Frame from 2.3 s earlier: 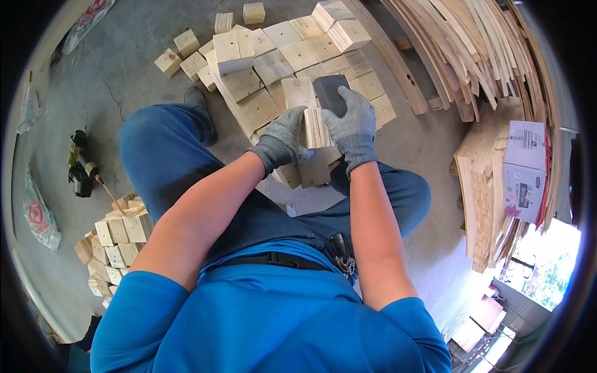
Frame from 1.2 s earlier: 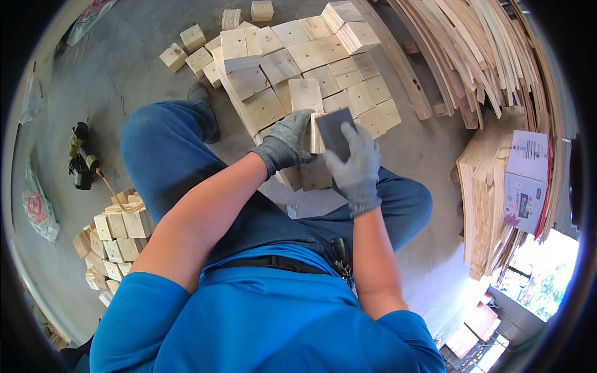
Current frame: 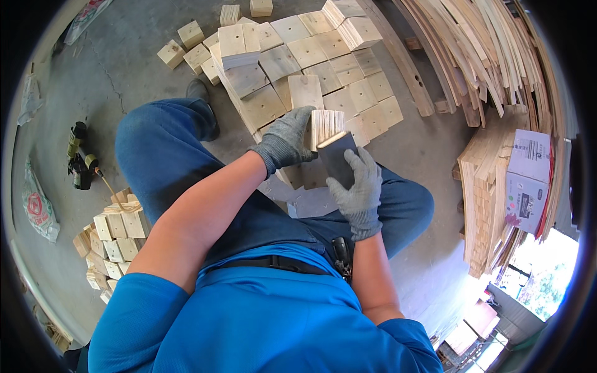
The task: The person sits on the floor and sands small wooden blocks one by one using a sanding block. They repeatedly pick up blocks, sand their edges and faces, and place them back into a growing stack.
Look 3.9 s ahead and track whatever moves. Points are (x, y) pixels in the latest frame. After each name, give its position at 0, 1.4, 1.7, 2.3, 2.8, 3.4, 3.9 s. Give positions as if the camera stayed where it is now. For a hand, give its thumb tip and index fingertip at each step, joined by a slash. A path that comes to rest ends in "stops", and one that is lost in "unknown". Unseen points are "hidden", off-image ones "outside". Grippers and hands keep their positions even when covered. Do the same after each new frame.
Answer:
layered plywood block: (326, 127) (317, 134) (310, 134) (304, 135) (303, 129) (308, 128) (308, 129)
dark sanding block: (340, 158) (326, 102) (326, 116) (336, 131) (335, 127) (334, 124) (332, 115)
left hand: (314, 153)/(313, 111) (316, 152)/(310, 107) (310, 151)/(308, 107) (295, 136)/(288, 88) (289, 137)/(286, 93) (303, 151)/(300, 106) (310, 154)/(304, 103)
right hand: (332, 181)/(349, 152) (324, 124)/(336, 96) (326, 139)/(345, 109) (291, 171)/(297, 138) (294, 163)/(310, 128) (337, 142)/(366, 111) (323, 132)/(353, 101)

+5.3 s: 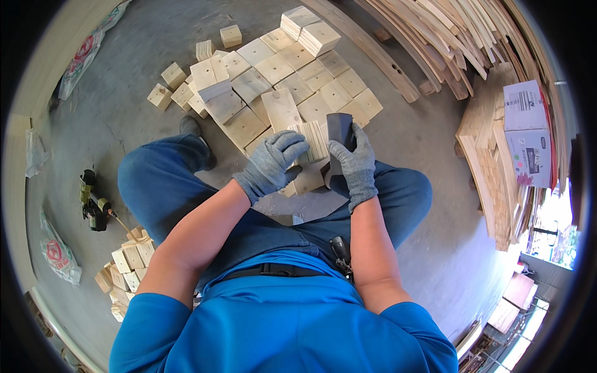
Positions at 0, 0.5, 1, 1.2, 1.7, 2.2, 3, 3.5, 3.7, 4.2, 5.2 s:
dark sanding block: (340, 136) (334, 141) (311, 133) (309, 108) (321, 167) (312, 114) (313, 115) (323, 163) (325, 135) (334, 147) (325, 159)
left hand: (297, 170)/(307, 145) (302, 172)/(286, 119) (306, 169)/(292, 126) (306, 168)/(293, 126) (305, 170)/(296, 128) stops
right hand: (329, 143)/(353, 126) (325, 157)/(351, 129) (308, 150)/(322, 118) (306, 125)/(321, 95) (316, 188)/(325, 154) (305, 131)/(316, 102) (309, 132)/(321, 102) (319, 184)/(330, 150) (320, 152)/(332, 121) (325, 164)/(342, 134) (319, 180)/(332, 146)

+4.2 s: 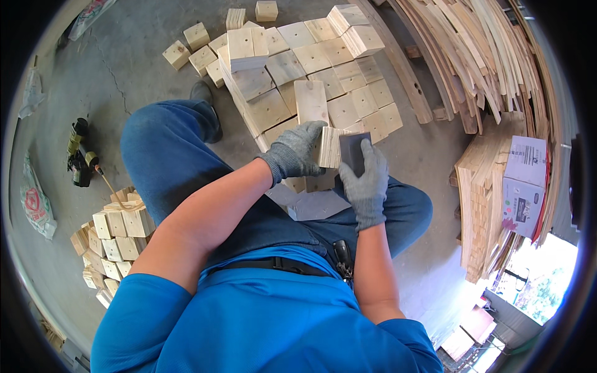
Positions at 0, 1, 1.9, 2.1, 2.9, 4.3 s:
dark sanding block: (354, 153) (344, 163) (349, 143) (345, 164) (351, 139) (355, 146)
right hand: (342, 167)/(366, 143) (333, 182)/(354, 152) (338, 159)/(360, 131) (333, 183)/(354, 153) (341, 153)/(363, 128) (344, 152)/(367, 134)

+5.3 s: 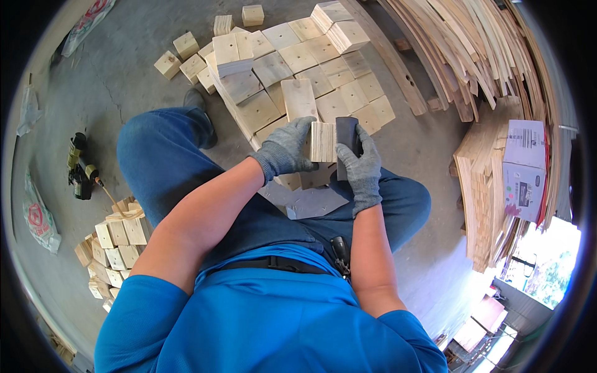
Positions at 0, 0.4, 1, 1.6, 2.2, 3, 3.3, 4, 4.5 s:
layered plywood block: (323, 143) (322, 142) (323, 142) (319, 114) (323, 130) (317, 132) stops
dark sanding block: (347, 141) (346, 142) (346, 140) (352, 143) (349, 142) (346, 143) (348, 140) (347, 140) (368, 141)
left hand: (312, 166)/(312, 120) (311, 166)/(310, 116) (315, 165)/(310, 117) (311, 140)/(310, 93) (308, 159)/(319, 135) (303, 159)/(300, 110) (308, 157)/(304, 105) (310, 159)/(305, 111) (311, 159)/(306, 111)
right hand: (337, 147)/(358, 129) (338, 146)/(355, 129) (340, 143)/(356, 129) (346, 143)/(362, 130) (342, 143)/(358, 130) (339, 145)/(357, 132) (335, 154)/(359, 132) (337, 154)/(358, 131) (357, 151)/(379, 134)

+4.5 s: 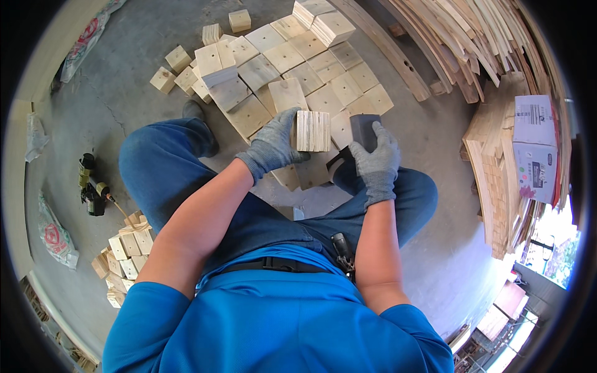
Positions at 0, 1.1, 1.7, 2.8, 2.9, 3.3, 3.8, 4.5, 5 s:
dark sanding block: (365, 133) (345, 137) stops
right hand: (355, 145)/(376, 125) (335, 149)/(356, 127) (334, 149)/(352, 128) (332, 149)/(349, 128) stops

